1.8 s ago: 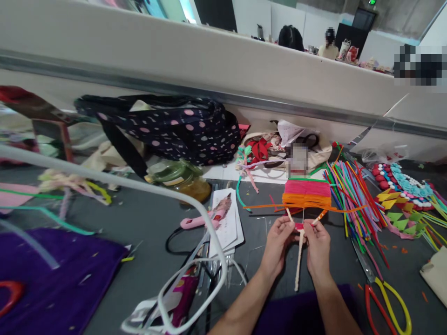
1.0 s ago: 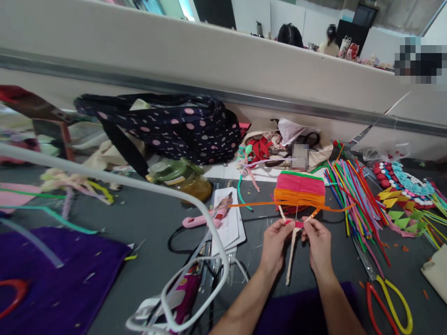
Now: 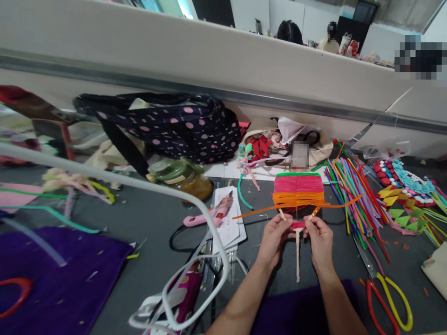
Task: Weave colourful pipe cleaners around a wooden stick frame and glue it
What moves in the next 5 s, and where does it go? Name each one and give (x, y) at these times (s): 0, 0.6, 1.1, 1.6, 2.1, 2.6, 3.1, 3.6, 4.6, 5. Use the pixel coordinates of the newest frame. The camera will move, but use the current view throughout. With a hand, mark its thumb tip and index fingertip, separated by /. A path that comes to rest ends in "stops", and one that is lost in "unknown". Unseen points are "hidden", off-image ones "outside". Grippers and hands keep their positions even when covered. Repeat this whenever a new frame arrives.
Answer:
stick frame woven with pink, orange and green pipe cleaners: (298, 204) (291, 203) (290, 204) (289, 204) (295, 203) (297, 202) (291, 204) (294, 204) stops
left hand: (295, 221)/(291, 219) (294, 222)/(287, 222) (292, 220)/(287, 221) (294, 222)/(286, 222) (293, 221)/(292, 218) (296, 222)/(290, 219) (297, 222)/(296, 224) stops
right hand: (307, 221)/(305, 220) (294, 228)/(292, 228) (292, 229)/(290, 229) (296, 226)/(295, 229) (304, 223)/(302, 227) (305, 223)/(303, 228) (301, 223)/(299, 227) (306, 221)/(303, 227) (310, 220)/(307, 227) (310, 221)/(306, 227)

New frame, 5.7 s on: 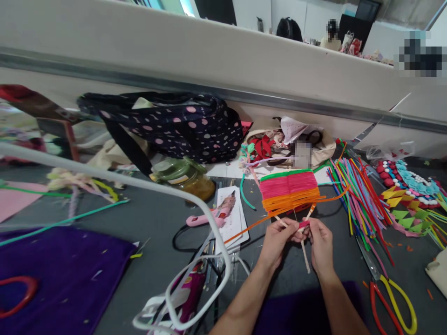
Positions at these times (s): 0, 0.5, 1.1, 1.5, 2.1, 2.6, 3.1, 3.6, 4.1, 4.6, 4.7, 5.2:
stick frame woven with pink, orange and green pipe cleaners: (293, 204) (285, 201) (253, 193) (242, 193) (269, 194) (291, 201) (291, 202) (294, 204) (296, 205) (293, 205) stops
short pinkish-red pipe cleaner: hidden hidden (292, 208) (281, 204) (298, 207) (305, 214) (299, 212) (297, 215) (293, 218) (293, 221) stops
left hand: (300, 224)/(298, 227) (290, 218)/(289, 221) (266, 209)/(266, 210) (259, 209)/(259, 210) (279, 214)/(279, 216) (298, 221)/(297, 224) (299, 222)/(297, 224) (300, 225)/(299, 224) (289, 219)/(290, 219) (290, 223)/(292, 226) stops
right hand: (311, 222)/(304, 224) (295, 232)/(295, 233) (304, 209)/(301, 211) (281, 202)/(284, 205) (310, 206)/(310, 203) (313, 208)/(312, 207) (306, 212)/(300, 211) (298, 216)/(296, 217) (299, 215)/(296, 216) (297, 217)/(294, 218) stops

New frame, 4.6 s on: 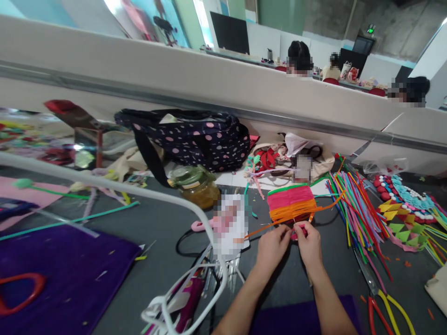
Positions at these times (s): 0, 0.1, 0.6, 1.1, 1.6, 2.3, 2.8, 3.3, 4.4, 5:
stick frame woven with pink, orange and green pipe cleaners: (293, 214) (293, 214) (292, 217) (292, 220) (292, 220) (292, 219) (292, 220) (292, 219) (288, 219) (287, 221)
left hand: (290, 232)/(292, 235) (290, 231)/(292, 236) (289, 231)/(291, 237) (290, 236)/(293, 240) (292, 239)/(295, 242) (294, 237)/(298, 241) (292, 240)/(297, 241) (292, 242)/(297, 242) (297, 232)/(299, 235) (297, 233)/(298, 235)
right hand: (297, 226)/(294, 228) (298, 226)/(294, 227) (298, 227)/(294, 229) (304, 228)/(301, 229) (309, 226)/(306, 229) (311, 225)/(307, 228) (312, 224)/(307, 228) (310, 228)/(307, 228) (302, 232)/(299, 234) (302, 233)/(297, 234)

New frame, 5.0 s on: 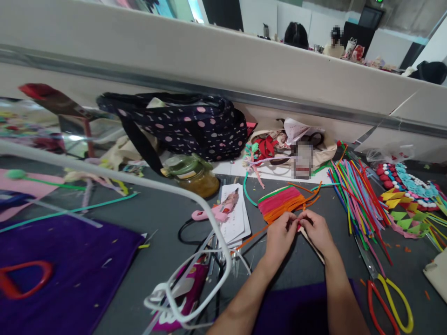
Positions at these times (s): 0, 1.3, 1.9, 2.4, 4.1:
stick frame woven with pink, orange and green pipe cleaners: (287, 209) (287, 209) (288, 209) (288, 209) (305, 196)
left hand: (297, 221)/(298, 223) (298, 228)/(298, 228) (294, 228)/(296, 230) (294, 227)/(295, 229) (291, 216)/(284, 213)
right hand: (303, 221)/(297, 222) (302, 223)/(299, 222) (301, 224)/(296, 225) (303, 221)/(299, 225) (313, 207)/(313, 213)

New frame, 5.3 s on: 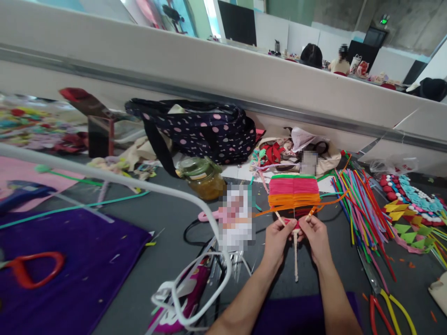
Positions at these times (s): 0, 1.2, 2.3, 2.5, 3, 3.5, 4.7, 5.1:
stick frame woven with pink, orange and green pipe cleaners: (294, 206) (297, 207) (296, 205) (298, 205) (301, 202) (302, 202) (311, 200) (315, 194)
left hand: (297, 221)/(296, 226) (299, 223)/(297, 224) (294, 218)/(296, 225) (298, 224)/(296, 226) (298, 223)/(298, 224) (296, 219)/(299, 222) (300, 219)/(297, 221) (298, 213)/(300, 216)
right hand: (302, 220)/(300, 224) (304, 222)/(302, 224) (305, 220)/(301, 222) (307, 220)/(303, 221) (310, 220)/(305, 221) (312, 218)/(307, 220) (316, 216)/(310, 215) (320, 215)/(313, 213)

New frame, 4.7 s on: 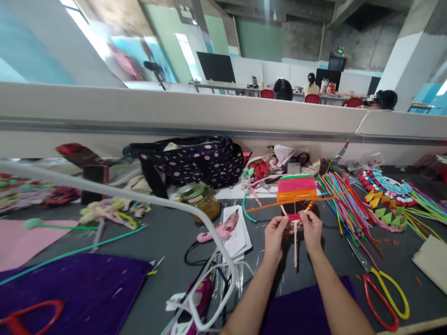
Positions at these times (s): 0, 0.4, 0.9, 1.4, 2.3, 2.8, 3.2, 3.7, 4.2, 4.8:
stick frame woven with pink, orange and green pipe cleaners: (296, 201) (298, 195) (296, 187) (288, 187) (288, 193) (286, 193) (279, 193) (279, 193) (283, 194) (289, 193)
left hand: (289, 218)/(288, 221) (285, 212)/(288, 215) (295, 206)/(294, 208) (292, 207)/(293, 208) (293, 212)/(293, 212) (290, 211)/(291, 211) (286, 210)/(287, 210) (286, 210)/(287, 211) (290, 211)/(291, 212) (283, 210)/(289, 211)
right hand: (303, 213)/(299, 215) (304, 211)/(300, 211) (309, 202)/(301, 205) (297, 203)/(294, 206) (297, 208)/(296, 212) (299, 207)/(296, 212) (294, 210)/(292, 212) (289, 213)/(289, 212) (295, 209)/(294, 212) (298, 208)/(298, 211)

